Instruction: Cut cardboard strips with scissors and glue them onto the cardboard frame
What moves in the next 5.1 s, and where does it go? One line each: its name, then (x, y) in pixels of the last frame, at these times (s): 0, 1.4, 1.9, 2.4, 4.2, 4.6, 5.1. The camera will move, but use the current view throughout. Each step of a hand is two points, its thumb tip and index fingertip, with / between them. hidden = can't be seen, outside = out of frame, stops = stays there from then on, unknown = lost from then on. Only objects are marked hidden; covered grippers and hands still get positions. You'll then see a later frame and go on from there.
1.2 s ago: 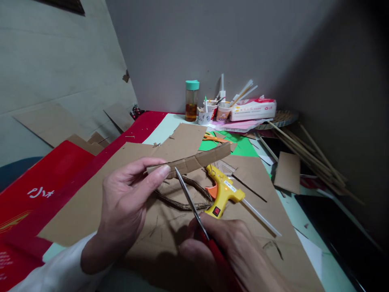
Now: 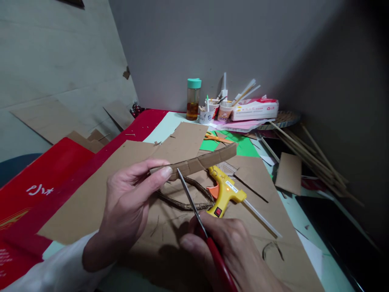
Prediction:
creased cardboard strip: (194, 165) (195, 165) (201, 161) (201, 164) (202, 163) (205, 164) (203, 167)
left hand: (173, 168)/(173, 164) (209, 248)/(198, 207) (219, 246)/(204, 200) (177, 166)/(174, 175) (179, 165)/(181, 166) (181, 169)/(183, 169) (177, 169)/(180, 174)
right hand: (186, 230)/(188, 249) (190, 235)/(191, 244) (195, 231)/(199, 244) (190, 229)/(204, 257) unknown

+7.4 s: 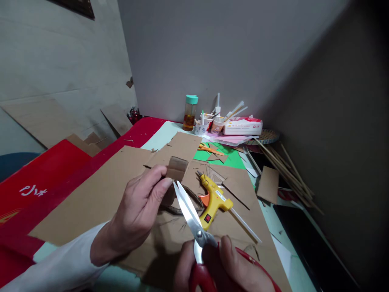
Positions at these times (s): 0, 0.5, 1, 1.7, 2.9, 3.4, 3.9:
red-handled scissors: hidden hidden hidden (213, 241) (203, 232) (204, 237) (199, 241)
creased cardboard strip: (173, 177) (162, 180) (162, 177) (169, 179) (168, 187) (173, 178) (175, 179)
left hand: (169, 177)/(175, 182) (167, 167)/(169, 166) (170, 174)/(172, 171) (173, 181)/(170, 177) (169, 177)/(169, 179) (167, 179)/(173, 181) (173, 181)/(177, 183)

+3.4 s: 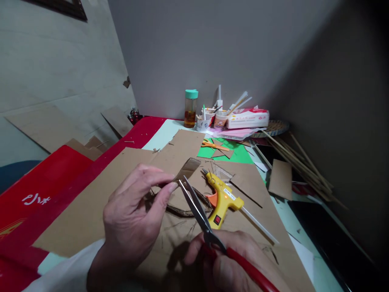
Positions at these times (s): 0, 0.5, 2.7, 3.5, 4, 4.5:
red-handled scissors: (215, 244) (211, 250) hidden (202, 240) (197, 243) (198, 242)
creased cardboard strip: (177, 179) (179, 180) (194, 177) (189, 178) (191, 176) (196, 176)
left hand: (171, 181)/(176, 183) (177, 182)/(181, 185) (169, 179)/(172, 184) (173, 178)/(172, 184) (166, 177)/(167, 185) (175, 177)/(172, 180)
right hand: (192, 260)/(186, 280) (183, 249)/(185, 274) unknown

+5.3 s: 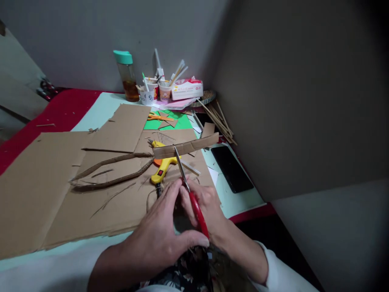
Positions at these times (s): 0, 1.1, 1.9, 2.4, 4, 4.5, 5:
red-handled scissors: (190, 192) (172, 197) (148, 206) (148, 227) (153, 174) stops
creased cardboard strip: (186, 148) (168, 148) (139, 150) (129, 156) (123, 143) (116, 142) (120, 144)
left hand: (205, 234)/(187, 177) (153, 164)/(149, 149) (125, 151)/(119, 141) (130, 153)/(133, 155) (121, 144)/(114, 138) (114, 141)/(109, 139) (115, 143)/(113, 144)
right hand: (182, 191)/(180, 196) (154, 195)/(161, 208) (121, 207)/(125, 219) (143, 226)/(124, 230) (139, 173)/(134, 204) unknown

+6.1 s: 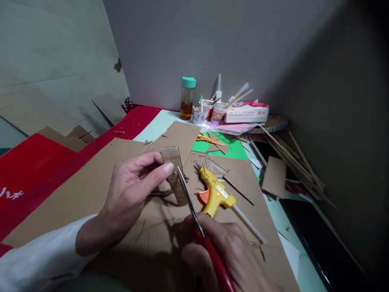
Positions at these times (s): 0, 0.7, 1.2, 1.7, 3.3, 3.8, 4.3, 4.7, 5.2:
red-handled scissors: (203, 236) (199, 246) (199, 251) (202, 256) (200, 251) (199, 251) (199, 245) (197, 241) (247, 210)
creased cardboard strip: (175, 175) (173, 179) (171, 183) (172, 184) (176, 185) (175, 185) (179, 189) (176, 186) (167, 195)
right hand: (181, 243)/(182, 250) (184, 254)/(185, 256) (181, 252)/(183, 259) (180, 291)/(198, 269) (169, 264)/(188, 257) (181, 245)/(180, 258) (185, 239)/(189, 263) (176, 264)/(174, 263) (212, 210)/(209, 202)

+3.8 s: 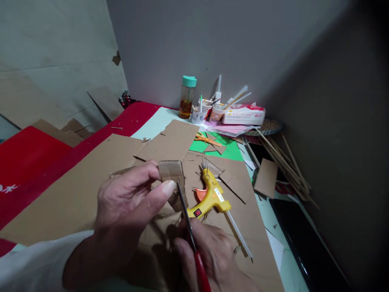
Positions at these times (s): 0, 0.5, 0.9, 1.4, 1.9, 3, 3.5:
red-handled scissors: (194, 245) (194, 240) (192, 236) (240, 208) (231, 208) (227, 217) (206, 233)
creased cardboard strip: (174, 184) (178, 188) (174, 185) (166, 193) (188, 220) (170, 180) (176, 176)
left hand: (174, 180)/(174, 193) (170, 185)/(170, 200) (172, 167)/(167, 174) (176, 168)/(173, 178) (200, 201)/(192, 218) (181, 174)/(180, 173) (175, 170)/(170, 164)
right hand: (177, 239)/(176, 251) (181, 234)/(184, 256) (172, 256)/(170, 256) (208, 208)/(205, 201) (205, 222)/(218, 235) (212, 231)/(199, 213) (189, 248)/(181, 246)

